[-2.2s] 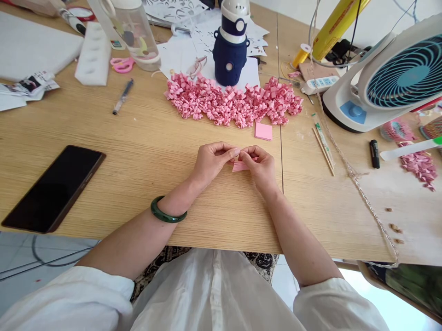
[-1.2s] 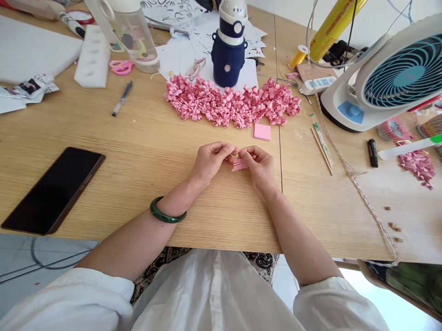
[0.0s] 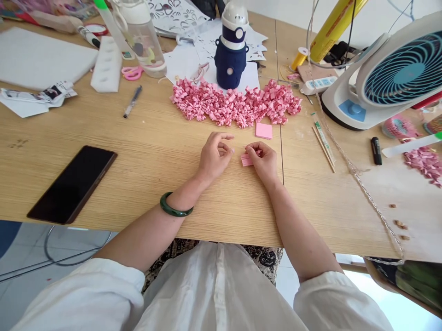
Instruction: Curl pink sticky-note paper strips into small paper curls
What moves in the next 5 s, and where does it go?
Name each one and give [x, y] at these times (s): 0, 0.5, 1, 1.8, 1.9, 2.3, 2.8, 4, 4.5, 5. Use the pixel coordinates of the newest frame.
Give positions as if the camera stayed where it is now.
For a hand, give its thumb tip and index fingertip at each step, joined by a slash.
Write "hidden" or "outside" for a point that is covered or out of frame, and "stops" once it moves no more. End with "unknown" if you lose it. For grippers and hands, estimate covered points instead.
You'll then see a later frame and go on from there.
fringed pink sticky note: [247, 159] [242, 160] [243, 162] [244, 164] [242, 165] [242, 165] [243, 166] [242, 167] [240, 167] [240, 165]
left hand: [233, 148]/[234, 143] [241, 149]/[240, 148] [243, 149]/[241, 150] [241, 151]/[240, 152] [241, 152]/[239, 152] [240, 154]/[239, 153] [241, 154]/[240, 154] [239, 155]/[238, 156] [235, 152]/[236, 153] [235, 151]/[235, 155]
right hand: [246, 147]/[246, 151] [240, 147]/[242, 152] [240, 148]/[242, 154] [240, 150]/[242, 155] [240, 151]/[241, 155] [241, 152]/[242, 155] [241, 152]/[244, 155] [239, 153]/[242, 157] [238, 153]/[239, 156] [239, 153]/[238, 154]

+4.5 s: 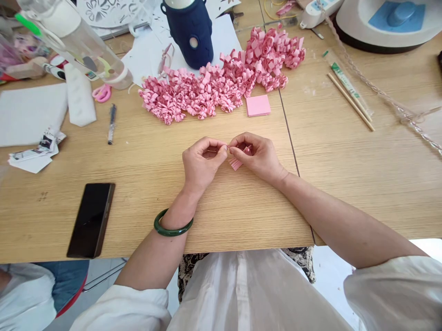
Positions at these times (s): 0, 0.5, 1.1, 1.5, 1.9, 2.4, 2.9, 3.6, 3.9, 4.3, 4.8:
left hand: [225, 147]/[227, 148] [225, 145]/[225, 150] [227, 142]/[233, 139] [235, 146]/[238, 143] [231, 139]/[230, 144] [229, 137]/[231, 144] [232, 140]/[230, 145] [232, 142]/[227, 147] [231, 140]/[228, 147] stops
right hand: [228, 148]/[231, 150] [229, 147]/[228, 148] [232, 144]/[236, 146] [229, 139]/[238, 142] [228, 142]/[234, 146] stops

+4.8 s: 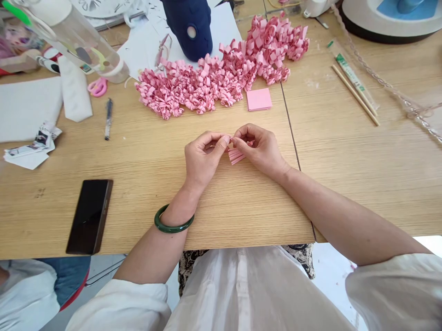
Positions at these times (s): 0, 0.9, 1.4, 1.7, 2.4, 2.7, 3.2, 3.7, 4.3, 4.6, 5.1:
left hand: [230, 136]/[230, 141] [226, 140]/[228, 143] [229, 141]/[237, 136] [223, 134]/[229, 131] [234, 141]/[237, 135] [230, 138]/[231, 139] [227, 135]/[231, 139] [229, 136]/[230, 140] [230, 136]/[228, 140] [229, 138]/[231, 138] [224, 145]/[228, 146]

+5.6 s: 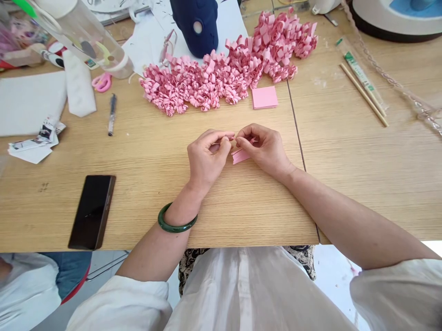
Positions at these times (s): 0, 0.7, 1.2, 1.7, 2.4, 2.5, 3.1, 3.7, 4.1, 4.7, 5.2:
left hand: [226, 137]/[236, 137] [236, 138]/[233, 143] [237, 137]/[231, 141] [234, 133]/[233, 140] [233, 138]/[236, 139] [232, 139]/[235, 140] [236, 138]/[233, 142] [233, 139]/[236, 141] [235, 138]/[231, 142] stops

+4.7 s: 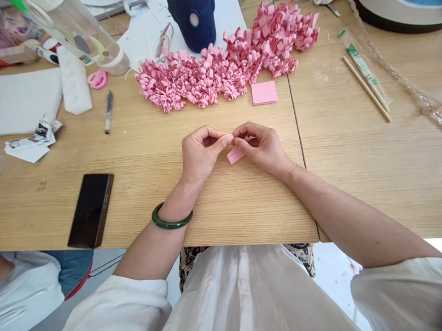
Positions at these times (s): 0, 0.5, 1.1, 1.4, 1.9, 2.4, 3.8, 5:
fringed pink sticky note: [235, 154] [234, 152] [236, 151] [234, 147] [233, 147] [234, 150] [230, 150] [232, 145]
left hand: [233, 136]/[227, 139] [236, 135]/[227, 138] [229, 122]/[227, 134] [230, 127]/[232, 134] [231, 136]/[235, 137] [232, 139]/[233, 141] [236, 136]/[225, 143] [232, 132]/[229, 138]

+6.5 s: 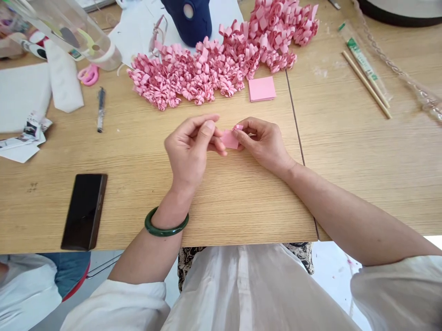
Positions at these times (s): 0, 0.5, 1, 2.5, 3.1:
left hand: [217, 117]/[220, 118] [233, 131]/[235, 128] [237, 134]/[238, 133] [231, 128]/[229, 136] [233, 132]/[225, 137]

